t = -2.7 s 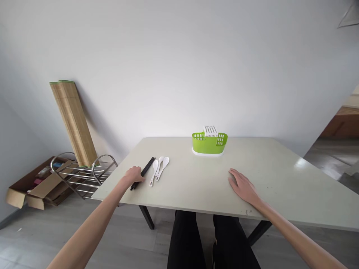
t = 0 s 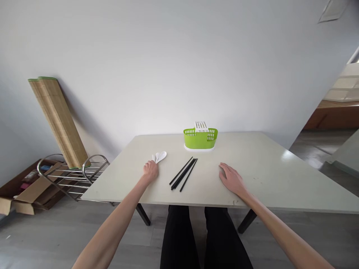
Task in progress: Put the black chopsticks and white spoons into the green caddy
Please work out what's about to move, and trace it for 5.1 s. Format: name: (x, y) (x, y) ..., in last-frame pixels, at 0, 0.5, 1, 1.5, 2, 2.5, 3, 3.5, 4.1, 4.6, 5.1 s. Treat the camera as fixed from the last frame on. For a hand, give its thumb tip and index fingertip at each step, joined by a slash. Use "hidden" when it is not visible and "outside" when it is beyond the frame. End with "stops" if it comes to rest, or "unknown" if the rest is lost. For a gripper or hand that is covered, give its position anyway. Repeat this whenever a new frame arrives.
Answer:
white soup spoon: (160, 158) (211, 164) (220, 167) (219, 171) (219, 172) (219, 174) (224, 177) stops
white soup spoon: (153, 159) (202, 164) (212, 164) (210, 174) stops
white soup spoon: (156, 157) (206, 164) (216, 163) (215, 170) stops
left hand: (159, 168)/(155, 165) (202, 173)/(199, 171) (212, 175)/(209, 171) (199, 170)/(194, 167) (186, 187)/(187, 173) (184, 183)/(185, 172) (170, 174)/(169, 166) (165, 175)/(164, 167) stops
right hand: (221, 172)/(218, 166) (226, 168)/(225, 163) (227, 165)/(224, 162) (226, 166)/(225, 162) (226, 167)/(225, 162) (224, 169)/(223, 162) (225, 168)/(225, 162) (225, 170)/(227, 164) (223, 174)/(226, 165) (224, 171)/(228, 162) (210, 147)/(209, 136)

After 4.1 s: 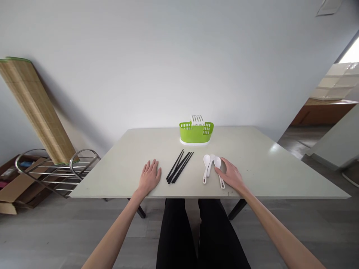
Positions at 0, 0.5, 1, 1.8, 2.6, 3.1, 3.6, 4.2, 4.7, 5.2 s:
pair of black chopsticks: (175, 165) (175, 165) (175, 165) (175, 165) (171, 151) (188, 127) (190, 136) (193, 137) (193, 136) (178, 102)
left hand: (161, 170)/(159, 162) (160, 170)/(159, 162) (160, 171)/(158, 163) (166, 164)/(166, 161) (171, 153)/(169, 156) (190, 124)/(186, 128) (188, 132)/(187, 133) (193, 133)/(192, 137) (194, 132)/(192, 136) (180, 102)/(177, 104)
right hand: (217, 167)/(220, 159) (218, 164)/(222, 156) (205, 141)/(204, 130) (219, 149)/(218, 139) (228, 149)/(227, 146) (204, 142)/(199, 141) (203, 140)/(201, 145) (206, 140)/(204, 147) (207, 141)/(205, 149) (241, 153)/(239, 156)

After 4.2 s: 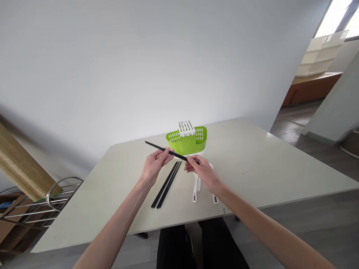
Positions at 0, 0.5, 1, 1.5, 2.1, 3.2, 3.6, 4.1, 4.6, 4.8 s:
pair of black chopsticks: (172, 153) (172, 151) (147, 114) (175, 128) (179, 131) stops
pair of black chopsticks: (164, 185) (164, 185) (164, 185) (164, 185) (164, 185) (151, 185) (130, 185) (123, 185) (161, 163) (161, 162)
left hand: (171, 148)/(172, 152) (171, 148)/(172, 150) (150, 113)/(149, 115) (178, 128)/(177, 127) (163, 156)/(163, 152) (149, 189)/(151, 187) (127, 190)/(129, 193) (122, 191)/(124, 192) (165, 168)/(167, 165) (165, 166)/(167, 164)
right hand: (186, 155)/(188, 162) (188, 156)/(189, 164) (233, 159)/(233, 161) (230, 164)/(228, 165) (232, 168)/(232, 168) (200, 157)/(199, 147) (200, 157)/(201, 148) (203, 158)/(202, 151) (169, 181)/(167, 185) (174, 180)/(171, 188)

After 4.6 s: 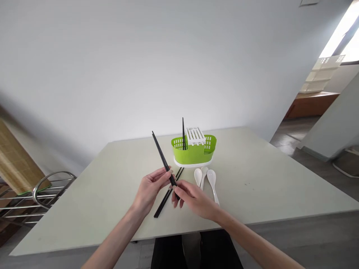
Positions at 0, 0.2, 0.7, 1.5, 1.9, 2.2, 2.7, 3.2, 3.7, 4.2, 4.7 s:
pair of black chopsticks: (166, 166) (167, 166) (170, 168) (178, 130) stops
pair of black chopsticks: (167, 195) (167, 195) (167, 195) (167, 195) (167, 195) (167, 195) (163, 186) (170, 183) (171, 181) (164, 126) (176, 132)
left hand: (171, 172)/(172, 169) (171, 170)/(172, 167) (170, 165)/(172, 166) (181, 129)/(178, 131) (182, 132)/(179, 131) (170, 135)/(168, 135) (156, 193)/(161, 194) (170, 180)/(173, 182) (168, 175)/(171, 177) (165, 125)/(163, 126) (179, 133)/(175, 135)
right hand: (175, 187)/(170, 190) (179, 186)/(174, 193) (188, 189)/(181, 197) (230, 175)/(226, 174) (229, 175)/(226, 175) (230, 176)/(226, 175) (230, 179)/(227, 177) (193, 196)/(187, 189) (187, 198)/(180, 197) (232, 179)/(228, 177) (231, 178)/(226, 179)

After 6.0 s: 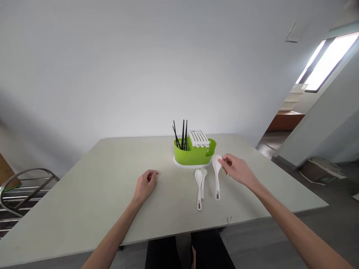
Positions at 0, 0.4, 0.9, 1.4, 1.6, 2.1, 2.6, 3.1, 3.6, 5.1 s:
white soup spoon: (217, 174) (188, 129) (173, 142) stops
white soup spoon: (199, 187) (199, 187) (199, 187) (199, 187) (199, 187) (199, 187) (198, 188) (186, 132) (180, 143) (177, 143)
white soup spoon: (203, 182) (203, 182) (203, 182) (203, 182) (203, 182) (203, 182) (203, 182) (203, 182) (203, 182) (196, 139)
right hand: (218, 159)/(222, 166) (194, 121)/(197, 126) (177, 143)/(177, 143) (176, 148)/(178, 147) (188, 159)/(185, 161) (206, 170)/(207, 170) (193, 172)/(195, 175) (190, 122)/(193, 127) (181, 145)/(179, 146) (193, 136)/(193, 140)

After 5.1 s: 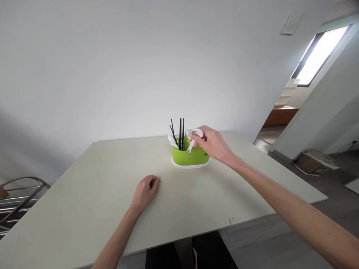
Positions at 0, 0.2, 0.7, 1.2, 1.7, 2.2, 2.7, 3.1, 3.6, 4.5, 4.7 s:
green utensil caddy: (190, 152) (190, 152) (190, 152) (190, 152) (194, 149) (213, 141) (216, 138) stops
white soup spoon: (194, 139) (188, 136) (183, 147) (213, 135) stops
left hand: (159, 179)/(159, 184) (159, 180)/(159, 184) (158, 180)/(159, 185) (158, 180)/(159, 185) (159, 179)/(158, 184) (159, 179)/(158, 184) (156, 178)/(156, 181) (149, 187)/(146, 175) (125, 202)/(122, 186) (126, 206)/(123, 190) (126, 206)/(123, 190)
right hand: (191, 135)/(191, 139) (185, 132)/(185, 132) (180, 146)/(179, 147) (186, 151)/(181, 141) (198, 147)/(193, 131) (218, 137)/(214, 126) (217, 162)/(215, 150) (215, 177)/(213, 169) (217, 180)/(213, 171) unknown

